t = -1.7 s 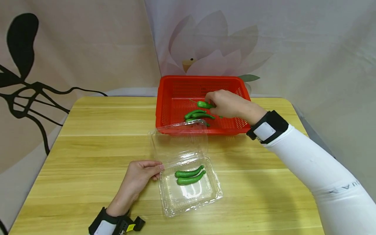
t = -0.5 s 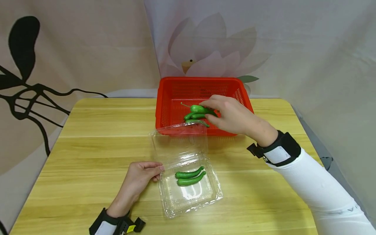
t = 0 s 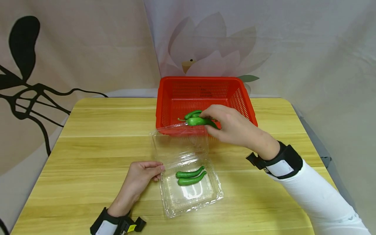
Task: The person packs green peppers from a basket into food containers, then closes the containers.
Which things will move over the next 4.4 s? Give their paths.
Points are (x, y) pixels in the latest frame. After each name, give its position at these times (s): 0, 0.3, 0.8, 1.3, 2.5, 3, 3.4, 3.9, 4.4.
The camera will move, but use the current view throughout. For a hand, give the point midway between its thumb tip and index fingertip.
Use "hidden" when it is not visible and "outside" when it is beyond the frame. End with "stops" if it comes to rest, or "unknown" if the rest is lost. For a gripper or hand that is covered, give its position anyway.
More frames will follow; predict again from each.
green pepper with thin stem: (200, 121) (200, 133) (192, 157) (190, 176) (191, 188) (191, 190) (195, 188) stops
right hand: (201, 124) (199, 135) (192, 158) (191, 177) (196, 187) (195, 189) (192, 178) (193, 139) (197, 99)

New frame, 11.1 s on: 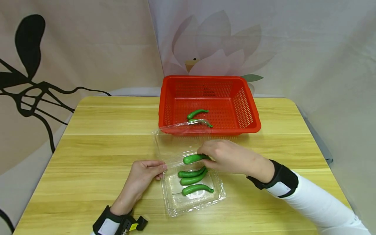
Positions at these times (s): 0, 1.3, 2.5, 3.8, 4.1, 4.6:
curved green pepper: (196, 158) (193, 196) (192, 197) (196, 195) stops
right hand: (198, 160) (200, 196) (198, 193) (194, 132) (195, 117) (192, 100)

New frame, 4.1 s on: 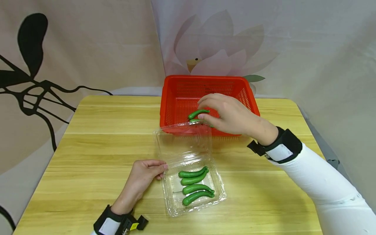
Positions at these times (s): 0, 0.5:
right hand: (197, 117) (194, 100)

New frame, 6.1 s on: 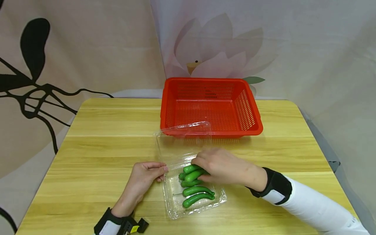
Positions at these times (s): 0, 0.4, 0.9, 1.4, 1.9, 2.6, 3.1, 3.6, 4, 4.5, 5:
pair of green peppers: (194, 172) (193, 180) (193, 182) (193, 183) (215, 181) stops
clear plastic clamshell container: (190, 172) (190, 172) (190, 172) (190, 172) (190, 172) (192, 171) (196, 170) (201, 168) (201, 168) (202, 168) (203, 171)
left hand: (165, 168) (165, 167) (165, 167) (165, 168) (166, 168) (167, 165) (172, 161) (177, 159) stops
right hand: (194, 172) (194, 180) (195, 183) (194, 183) (197, 173) (210, 159) (216, 161) (223, 159) (229, 136) (223, 126) (228, 139)

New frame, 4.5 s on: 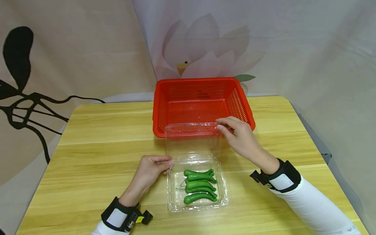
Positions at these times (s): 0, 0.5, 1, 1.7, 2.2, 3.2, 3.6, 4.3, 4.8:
clear plastic clamshell container: (196, 168) (197, 171) (199, 177) (200, 174) (200, 174) (202, 174) stops
left hand: (170, 160) (171, 160) (171, 160) (171, 158) (170, 169) (173, 180) stops
right hand: (214, 125) (220, 138) (224, 158) (227, 191) (225, 195) (230, 183) (229, 188) stops

